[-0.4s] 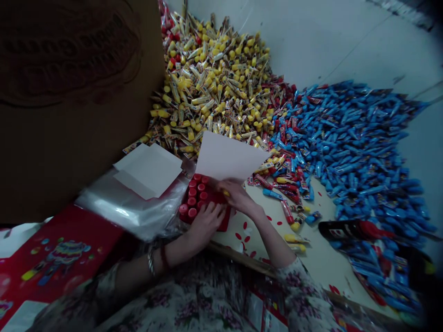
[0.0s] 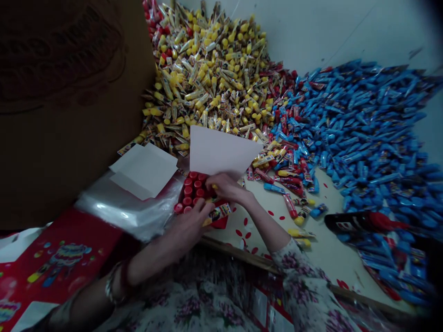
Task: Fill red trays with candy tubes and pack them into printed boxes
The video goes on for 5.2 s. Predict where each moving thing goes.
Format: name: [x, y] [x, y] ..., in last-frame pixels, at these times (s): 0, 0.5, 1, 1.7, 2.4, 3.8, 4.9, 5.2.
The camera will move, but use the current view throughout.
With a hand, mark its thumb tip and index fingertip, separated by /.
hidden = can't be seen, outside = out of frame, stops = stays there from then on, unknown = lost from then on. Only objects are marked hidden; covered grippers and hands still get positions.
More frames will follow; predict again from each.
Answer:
yellow candy tube: [215, 188] [215, 185] [219, 187] [228, 187] [251, 193] hidden hidden hidden
yellow candy tube: hidden [187, 173] [205, 198] [214, 194] [209, 188] [206, 197] stops
yellow candy tube: [215, 216] [217, 203] [217, 203] [217, 203] [217, 203] [217, 203] hidden hidden
left hand: [207, 223]/[213, 212] [192, 176]/[195, 170] [205, 198]/[209, 196] [214, 197]/[213, 191] [205, 196]/[207, 198] [215, 236]/[217, 222] [201, 221]/[205, 214] [201, 220]/[204, 213]
right hand: [218, 188]/[209, 192] [219, 188]/[210, 192] [223, 191]/[211, 193] [218, 188]/[217, 175] [250, 185]/[248, 182] [221, 186]/[220, 185] [220, 193]/[218, 188] [219, 191]/[219, 191]

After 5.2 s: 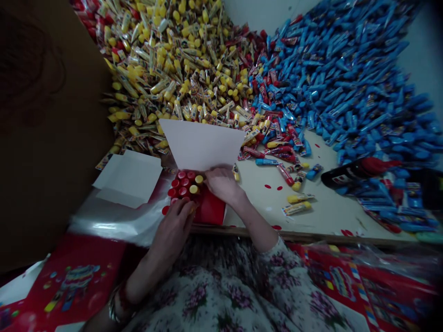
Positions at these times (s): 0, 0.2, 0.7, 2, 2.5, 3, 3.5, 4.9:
yellow candy tube: [299, 198] [299, 198] [299, 198] [299, 198] [299, 198] [287, 182] [272, 196] [222, 182]
yellow candy tube: [297, 208] [297, 208] [297, 208] [297, 208] [297, 208] [294, 183] [249, 196] [183, 209]
yellow candy tube: [236, 173] [236, 173] [236, 173] [236, 173] [236, 173] [234, 171] [240, 195] [188, 223]
left hand: [193, 211]/[196, 204] [193, 212]/[196, 206] [192, 207]/[204, 203] [195, 205]/[198, 205] [205, 204]/[211, 200] [255, 186]/[255, 177] [250, 214]/[260, 205] [186, 206]/[185, 201]
right hand: [207, 180]/[208, 179] [206, 178]/[208, 179] [243, 183]/[240, 179] [220, 193]/[209, 185] [244, 183]/[241, 173] [276, 187]/[280, 180] [272, 206]/[270, 195] [219, 183]/[214, 178]

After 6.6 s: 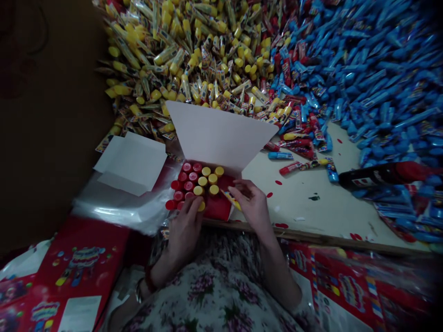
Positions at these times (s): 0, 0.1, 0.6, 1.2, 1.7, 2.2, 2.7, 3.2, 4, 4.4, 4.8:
yellow candy tube: [232, 200] [230, 206] [220, 212] hidden hidden [213, 197] stops
yellow candy tube: [200, 205] [200, 205] [197, 203] [198, 193] [198, 185] [198, 186] [201, 187] [198, 188] [198, 187] [200, 197] [200, 197]
yellow candy tube: hidden hidden hidden [159, 235] [157, 228] [157, 232] [164, 226] [160, 234] [159, 234] [191, 228] [164, 227]
yellow candy tube: [291, 136] [291, 136] [291, 136] [291, 136] [291, 136] [293, 136] [319, 147] [237, 210] [224, 217] [219, 214] [202, 209]
left hand: [199, 209]/[201, 199] [199, 206]/[201, 197] [202, 203]/[196, 198] [198, 207]/[198, 201] [199, 198]/[199, 196] [199, 200]/[198, 196] [206, 199]/[203, 194] [205, 200]/[201, 197] [201, 204]/[202, 199] [202, 199]/[199, 186] [159, 209]/[169, 197]
right hand: [228, 188]/[229, 184] [233, 194]/[230, 194] [232, 221]/[216, 214] [212, 214]/[211, 217] [215, 205]/[206, 199] [291, 140]/[299, 127] [316, 142]/[318, 139] [242, 210]/[245, 206] [225, 223]/[223, 212] [221, 221]/[220, 210] [212, 213]/[202, 206]

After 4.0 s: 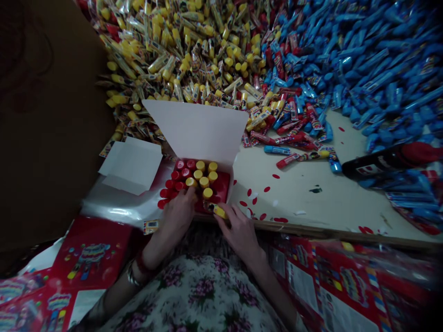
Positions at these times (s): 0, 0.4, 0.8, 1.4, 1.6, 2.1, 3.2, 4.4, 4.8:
yellow candy tube: [190, 183] [192, 192] stops
yellow candy tube: [153, 227] [177, 218] [151, 217] [141, 220] [144, 222] [152, 226] [157, 230] [221, 212] [220, 216]
yellow candy tube: [217, 210] [211, 208] [194, 203] [189, 205] [189, 204] hidden hidden [188, 202] hidden
left hand: [194, 198]/[195, 194] [186, 190]/[186, 180] [144, 199]/[157, 191] [148, 214]/[152, 206] [145, 212]/[149, 207] [148, 211]/[151, 208] [155, 212]/[156, 208] [188, 204]/[190, 192] [182, 220]/[194, 207]
right hand: [216, 215]/[215, 206] [211, 213]/[211, 204] [203, 206]/[194, 201] [196, 216]/[189, 217] [196, 209]/[189, 204] [176, 205]/[185, 204] [190, 204]/[195, 207] [215, 214]/[220, 207] [214, 220]/[215, 211]

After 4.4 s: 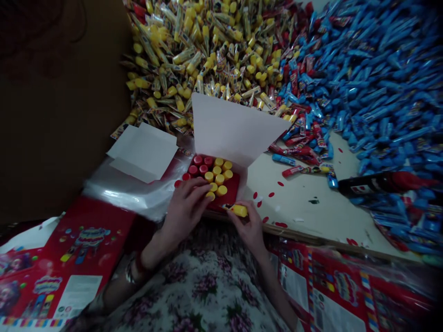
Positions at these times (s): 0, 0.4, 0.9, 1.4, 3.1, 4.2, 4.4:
blue candy tube: hidden hidden hidden hidden hidden [285, 180] [288, 193]
left hand: [212, 197]/[214, 187] [198, 213]/[211, 201] stops
right hand: [230, 211]/[234, 205] [231, 217]/[230, 208] [221, 208]/[211, 207] [221, 210]/[212, 205] [396, 191]/[406, 194] [284, 174]/[286, 169] [306, 186]/[304, 182]

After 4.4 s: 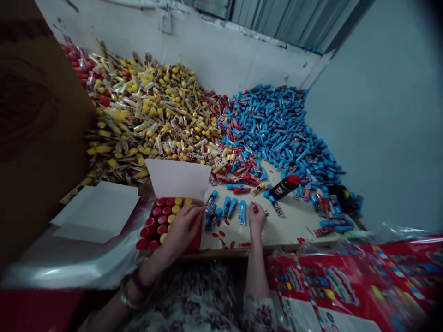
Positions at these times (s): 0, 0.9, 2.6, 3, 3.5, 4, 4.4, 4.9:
blue candy tube: [242, 213] [250, 205] [199, 201] [200, 202] [202, 203] [192, 202] stops
blue candy tube: [211, 199] [211, 199] [211, 199] [211, 199] [211, 199] [213, 199] [215, 199] [202, 204]
blue candy tube: [226, 207] [226, 207] [226, 207] [226, 207] [226, 207] [227, 199] [234, 203] [200, 214]
blue candy tube: [233, 208] [233, 208] [233, 208] [233, 208] [238, 204] [240, 205] stops
right hand: [251, 204]/[251, 201] [251, 201]/[255, 195] [203, 209]/[196, 202] [203, 210]/[198, 201] [237, 203]/[235, 199] [229, 199]/[226, 196] [235, 205]/[232, 197] [209, 216]/[199, 212]

